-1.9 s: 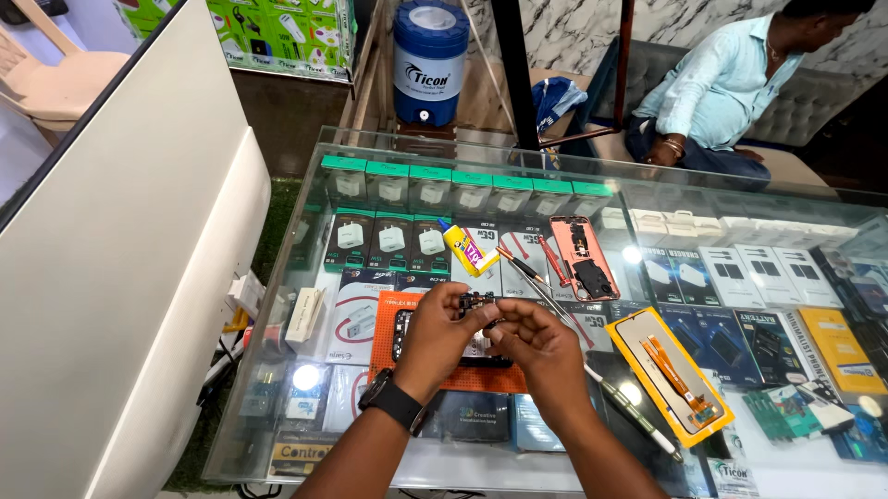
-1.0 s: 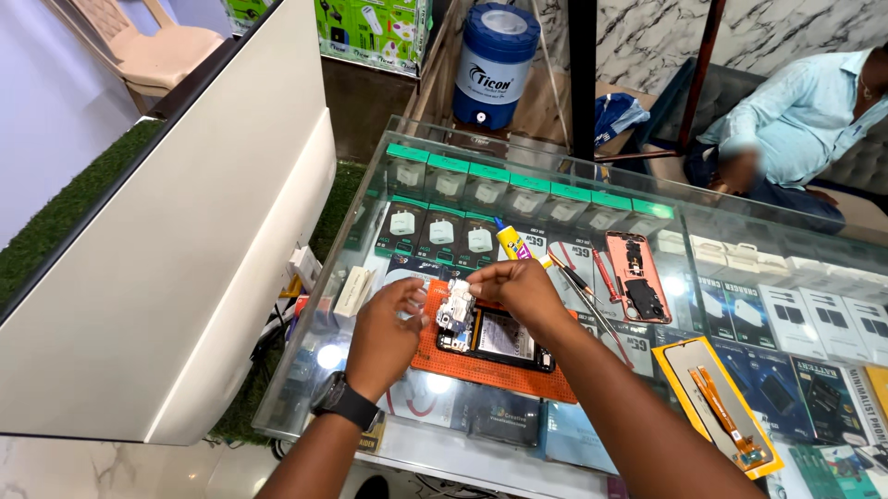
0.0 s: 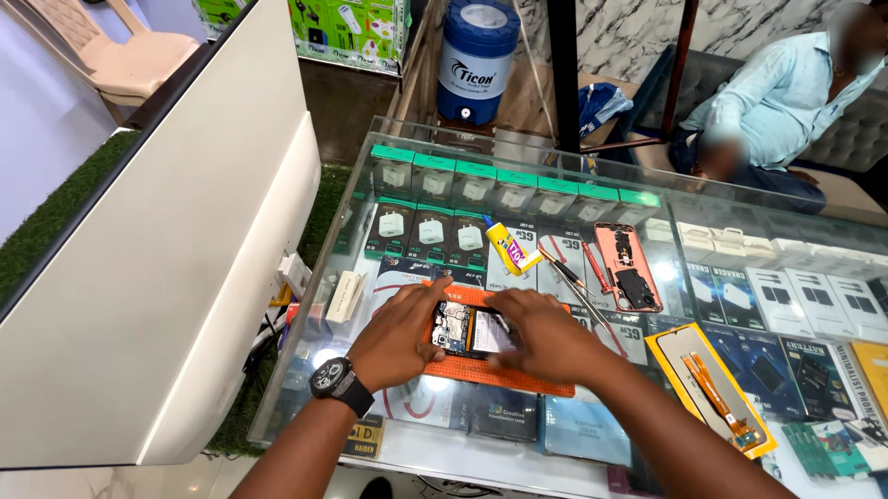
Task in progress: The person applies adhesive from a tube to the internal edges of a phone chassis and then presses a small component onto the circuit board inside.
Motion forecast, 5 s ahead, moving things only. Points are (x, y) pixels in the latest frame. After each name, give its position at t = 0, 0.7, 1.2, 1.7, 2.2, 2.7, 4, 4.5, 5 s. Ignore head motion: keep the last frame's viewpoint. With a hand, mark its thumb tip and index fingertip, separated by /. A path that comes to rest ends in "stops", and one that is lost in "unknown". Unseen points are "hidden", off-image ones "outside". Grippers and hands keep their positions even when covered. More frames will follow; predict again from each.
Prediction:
small blue circuit board with silver shields: (451, 324) (474, 277) (481, 268) (504, 281) (502, 283) (502, 286) (517, 296) stops
open black phone chassis with battery: (488, 333) (496, 304) (483, 317) (496, 330) (495, 333) (494, 334) (507, 342) stops
left hand: (442, 358)/(448, 275) (453, 297)/(445, 244) (472, 276)/(471, 244) (489, 285)/(497, 256) (488, 277)/(489, 264) (487, 278)/(486, 258) (503, 290)/(517, 275) (510, 302)/(523, 273) (502, 300)/(517, 273)
right hand: (494, 367)/(490, 298) (497, 350)/(526, 274) (523, 305)/(531, 276) (524, 298)/(529, 272) (527, 285)/(530, 277) (529, 290)/(536, 277) (536, 294)/(545, 276) (541, 294)/(552, 275) (534, 305)/(531, 297)

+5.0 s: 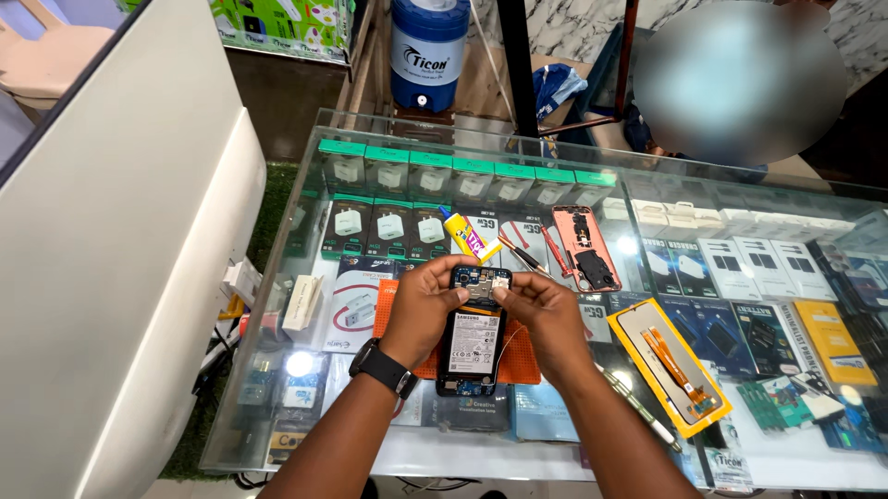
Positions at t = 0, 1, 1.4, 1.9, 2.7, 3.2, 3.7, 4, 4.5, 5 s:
small blue circuit board with silver shields: (480, 284) (479, 283) (498, 289) (497, 285) (477, 271) (476, 263) (478, 265) (477, 264) (482, 270) (490, 284)
left hand: (467, 291)/(480, 263) (478, 287)/(481, 278) (499, 296)/(496, 290) (500, 294)/(500, 284) (475, 278)/(478, 267) (473, 270)/(477, 252) (477, 270)/(483, 254) (475, 270)/(481, 253) (477, 277)/(483, 265) (488, 288)/(494, 277)
right hand: (500, 293)/(496, 286) (535, 333)/(529, 321) (512, 280)/(501, 268) (514, 277)/(503, 263) (539, 326)/(529, 316) (514, 354)/(511, 339) (513, 347)/(507, 339) (511, 349)/(506, 339) (514, 341)/(510, 330) (521, 318)/(518, 307)

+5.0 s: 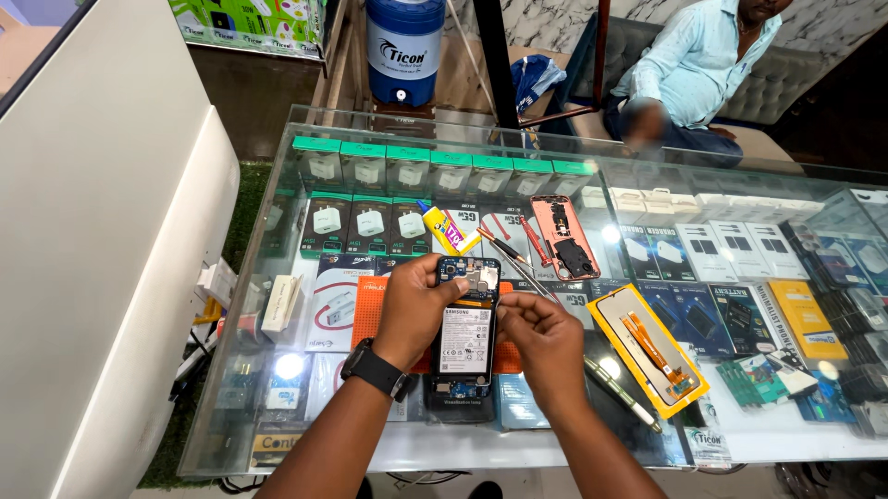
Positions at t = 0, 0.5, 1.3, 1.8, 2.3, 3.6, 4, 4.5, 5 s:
right hand: (502, 311)/(498, 300) (505, 298)/(499, 289) (510, 300)/(502, 290) (511, 294)/(503, 291) (520, 300)/(507, 290) (513, 306)/(507, 291) stops

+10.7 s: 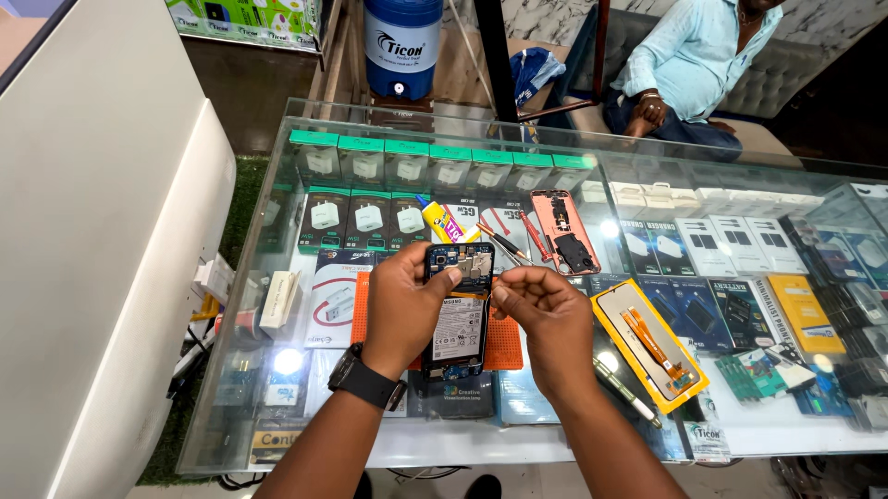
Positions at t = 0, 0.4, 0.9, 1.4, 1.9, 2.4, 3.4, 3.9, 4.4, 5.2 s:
small blue circuit board with silver shields: (461, 265) (465, 268) (467, 272) (462, 270) (461, 272) (462, 273) (466, 276) (468, 280) (474, 284) (480, 289)
left hand: (458, 273)/(458, 260) (462, 274)/(463, 262) (464, 279)/(463, 268) (460, 277)/(461, 264) (461, 278)/(460, 267) (460, 280)/(459, 266) (464, 283)/(461, 270) (465, 287)/(460, 274) (469, 293)/(463, 283) (475, 303)/(474, 287)
right hand: (500, 291)/(501, 277) (497, 292)/(497, 280) (497, 294)/(505, 280) (522, 294)/(508, 286) (512, 294)/(503, 290) (505, 296)/(499, 297) stops

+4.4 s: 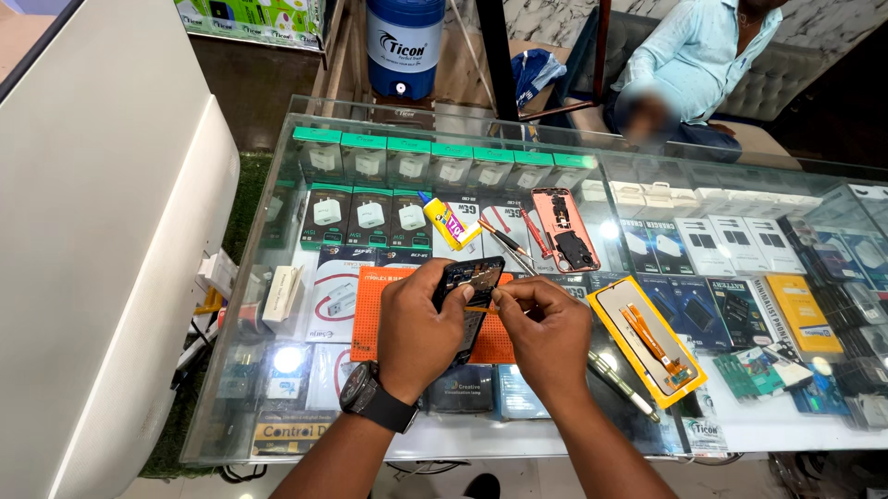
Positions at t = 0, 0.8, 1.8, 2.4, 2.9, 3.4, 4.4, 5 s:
open black phone chassis with battery: (462, 319) (467, 314) (463, 318) (462, 320) (462, 321) (461, 324) (474, 341) (484, 350)
left hand: (469, 287)/(462, 277) (475, 297)/(473, 281) (469, 290)/(467, 280) (467, 290)/(464, 277) (466, 293)/(462, 281) (468, 295)/(463, 282) (472, 297)/(471, 283) (477, 311)/(476, 292)
right hand: (498, 294)/(496, 296) (501, 296)/(500, 297) (505, 300)/(503, 295) (503, 299)/(500, 296) (504, 300)/(500, 295) (504, 303)/(505, 296) (514, 309)/(513, 293) (515, 329)/(520, 302)

